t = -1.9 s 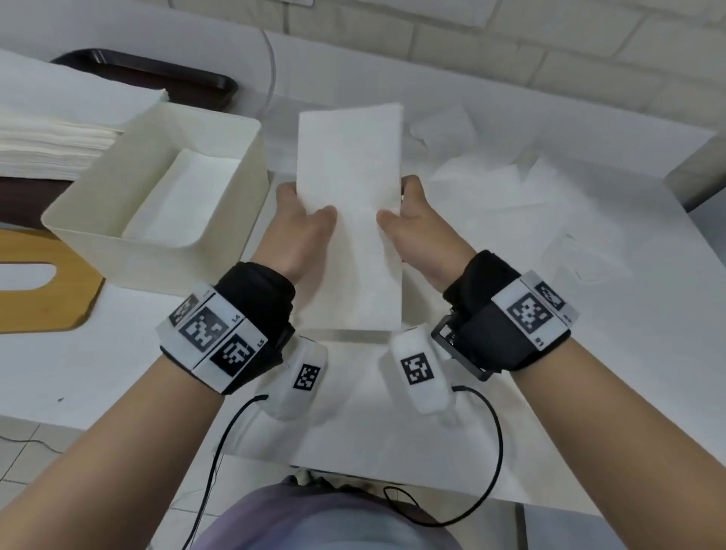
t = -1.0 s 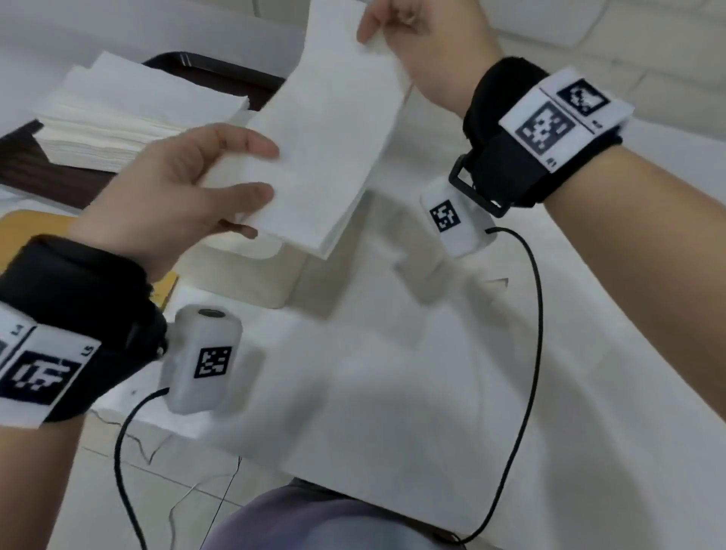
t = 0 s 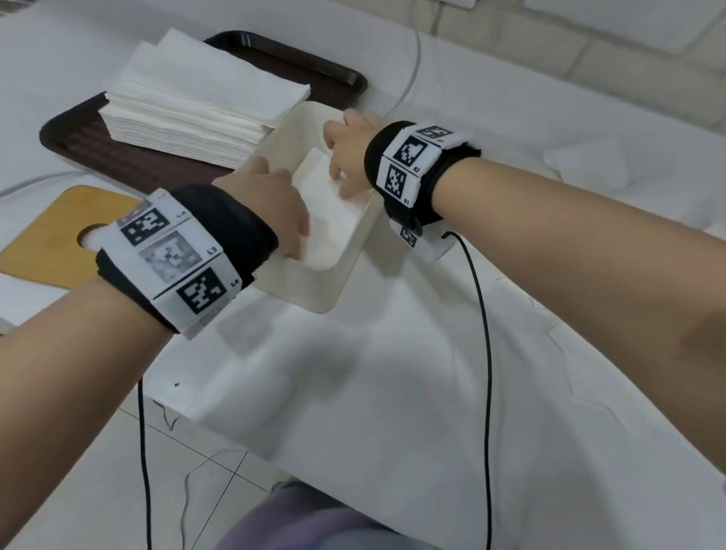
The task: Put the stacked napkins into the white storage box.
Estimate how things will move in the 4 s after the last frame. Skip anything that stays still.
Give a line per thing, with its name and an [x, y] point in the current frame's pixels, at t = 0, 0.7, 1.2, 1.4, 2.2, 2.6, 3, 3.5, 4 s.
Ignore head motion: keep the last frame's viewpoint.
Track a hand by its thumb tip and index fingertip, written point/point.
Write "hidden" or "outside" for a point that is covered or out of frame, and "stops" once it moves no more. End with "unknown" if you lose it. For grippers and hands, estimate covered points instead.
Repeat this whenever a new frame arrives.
stack of white napkins: hidden hidden [460, 272] [472, 272] [443, 224] [435, 235] [508, 224] [603, 275] [511, 244]
white napkin: hidden hidden hidden [520, 305] [497, 272] [522, 244] [688, 188] [685, 278] hidden
left hand: [305, 241]/[307, 225] [346, 178]/[346, 190] [469, 274]/[460, 263] [471, 282]/[465, 238] [441, 152]/[436, 142] [398, 183]/[439, 163] [549, 158]/[554, 160] outside/[688, 231] [518, 192]/[513, 169]
right hand: [338, 202]/[339, 175] [402, 157]/[401, 154] [492, 275]/[481, 271] [496, 272]/[499, 281] [502, 303]/[483, 282] [558, 217]/[551, 231] outside outside [587, 406]/[570, 349]

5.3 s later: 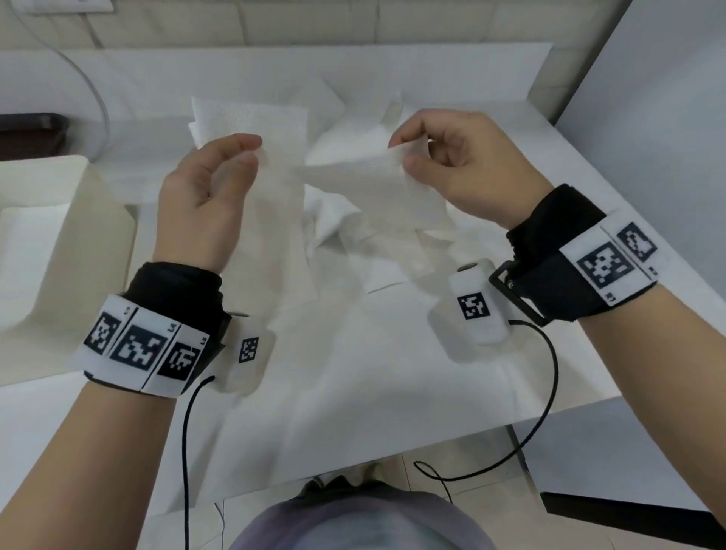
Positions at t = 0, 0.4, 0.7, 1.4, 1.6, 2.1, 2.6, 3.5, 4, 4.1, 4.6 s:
stack of white napkins: [267, 204] [280, 198] [280, 193] [264, 175] [247, 153] [243, 167] [272, 150] [276, 200] [266, 235] [268, 243] [265, 218]
white napkin: [380, 193] [368, 197] [360, 177] hidden hidden hidden hidden hidden hidden hidden hidden
left hand: [249, 152]/[263, 136] [306, 128]/[298, 190] [250, 125]/[272, 148] [187, 110]/[232, 122] [214, 100]/[214, 85] [239, 170]/[212, 126] [262, 181]/[227, 136] [243, 190]/[188, 144] [238, 246]/[244, 228] [241, 250]/[246, 233] [242, 195]/[241, 192]
right hand: [405, 153]/[392, 158] [399, 79]/[407, 67] [395, 84]/[398, 74] [277, 76]/[277, 70] [261, 46]/[265, 30] [240, 159]/[251, 129] [288, 193]/[290, 172] [306, 185]/[304, 173] [315, 226]/[286, 211] [317, 239]/[290, 223] [284, 201]/[281, 190]

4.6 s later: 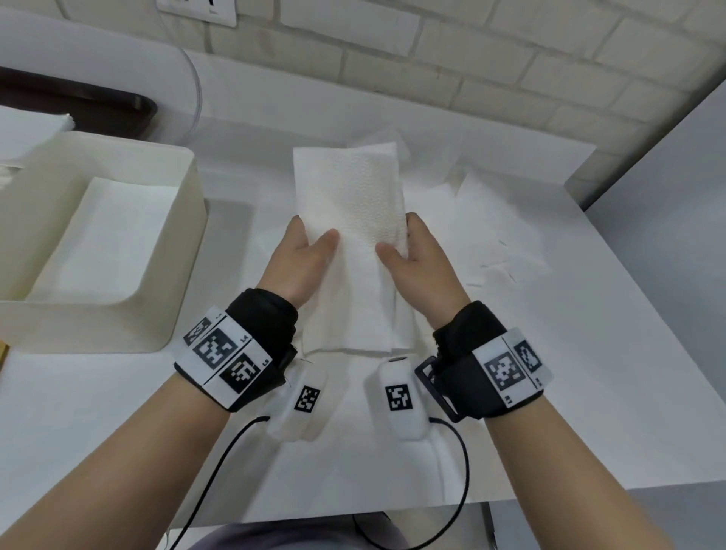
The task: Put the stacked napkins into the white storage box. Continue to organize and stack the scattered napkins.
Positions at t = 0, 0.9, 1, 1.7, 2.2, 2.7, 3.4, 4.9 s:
stack of white napkins: [353, 247] [377, 251] [377, 254] [400, 221] [399, 222] [396, 221] [393, 229] [83, 183]
left hand: [339, 222]/[329, 217] [320, 190]/[342, 208] [332, 191]/[341, 220] [368, 215]/[351, 191] [368, 237]/[358, 203] [351, 237]/[355, 202] [357, 231]/[364, 200] [40, 238]/[50, 207]
right hand: [379, 237]/[377, 227] [400, 230]/[401, 221] [396, 227]/[400, 220] [407, 227]/[429, 205] [399, 242]/[416, 225] [416, 247]/[439, 225] [414, 206]/[453, 143] [155, 115]/[119, 98]

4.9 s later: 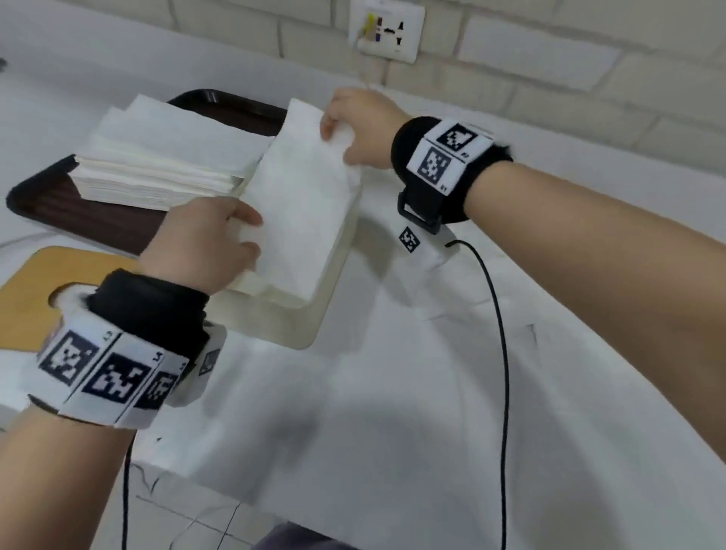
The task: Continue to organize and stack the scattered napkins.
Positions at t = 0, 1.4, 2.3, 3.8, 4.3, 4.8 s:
stack of white napkins: [297, 204] [323, 232] stops
stack of white napkins: hidden [453, 290] [474, 273] [480, 349] [486, 331] [505, 309]
white napkin: hidden hidden hidden [560, 353] [559, 362] [585, 353]
left hand: [252, 240]/[262, 216] [379, 231]/[374, 245] [467, 253]/[453, 252] [472, 306]/[476, 311] [470, 292]/[482, 306] [489, 270]/[502, 250]
right hand: [347, 145]/[322, 129] [432, 285]/[428, 262] [505, 243]/[512, 247] [542, 393]/[548, 341] [604, 396]/[559, 364] [569, 375]/[570, 353]

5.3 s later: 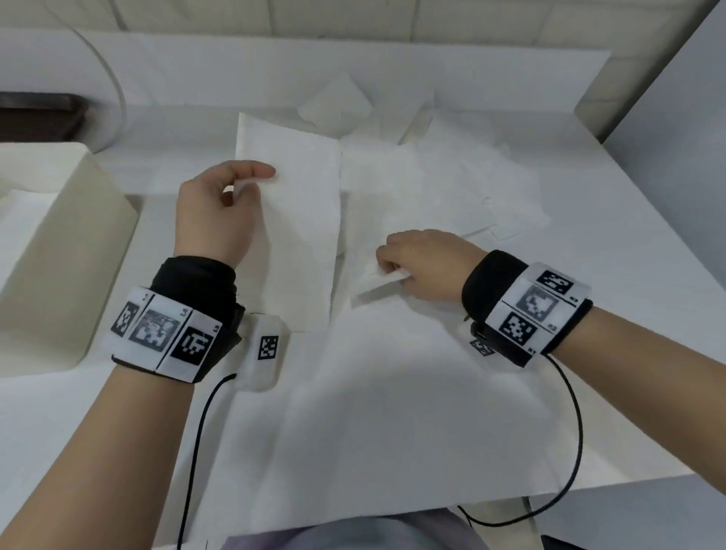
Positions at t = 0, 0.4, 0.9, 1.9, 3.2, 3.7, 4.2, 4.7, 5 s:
stack of white napkins: [289, 221] [275, 185] [318, 209] [290, 205] [303, 207] [279, 172] [317, 164] [286, 151] [325, 148]
white napkin: [380, 249] [384, 150] [346, 187] hidden hidden hidden hidden hidden hidden
white napkin: hidden hidden hidden [392, 193] [454, 78] [478, 106] [373, 86] [447, 25] [330, 144]
left hand: [253, 186]/[277, 171] [250, 169]/[272, 141] [315, 136]/[326, 160] [227, 182]/[251, 140] [283, 152]/[293, 160] [262, 141]/[274, 116] [326, 74]/[308, 131] [236, 130]/[259, 125] [272, 125]/[270, 83]
right hand: [403, 266]/[389, 268] [410, 105]/[407, 108] [372, 112]/[379, 111] [410, 229]/[404, 233] [469, 75]/[459, 60] [521, 88]/[524, 51] [421, 69]/[404, 64] [492, 20]/outside [364, 116]/[366, 98]

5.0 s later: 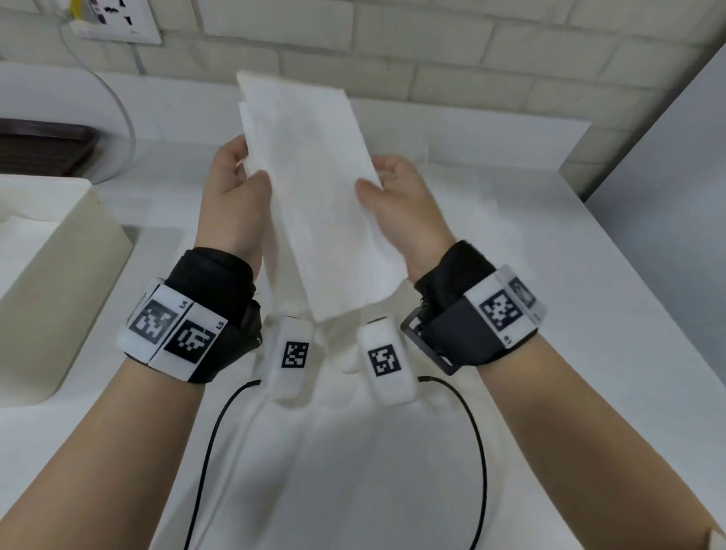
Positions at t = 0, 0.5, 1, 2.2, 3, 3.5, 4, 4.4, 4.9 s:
stack of white napkins: [318, 202] [284, 233] [200, 189] [183, 209] [177, 206] [161, 197] [178, 209] [183, 214] [229, 173]
left hand: [270, 179]/[270, 143] [278, 199]/[251, 164] [167, 186]/[140, 154] [157, 225]/[131, 183] [176, 231]/[132, 184] [152, 217]/[113, 175] [162, 224]/[124, 161] [173, 222]/[142, 179] [175, 224]/[183, 207]
right hand: [356, 177]/[359, 159] [297, 214]/[307, 183] [230, 201]/[242, 179] [209, 239]/[217, 213] [205, 238]/[218, 207] [203, 221]/[207, 183] [215, 212]/[218, 140] [199, 174]/[174, 125] [292, 143]/[298, 104]

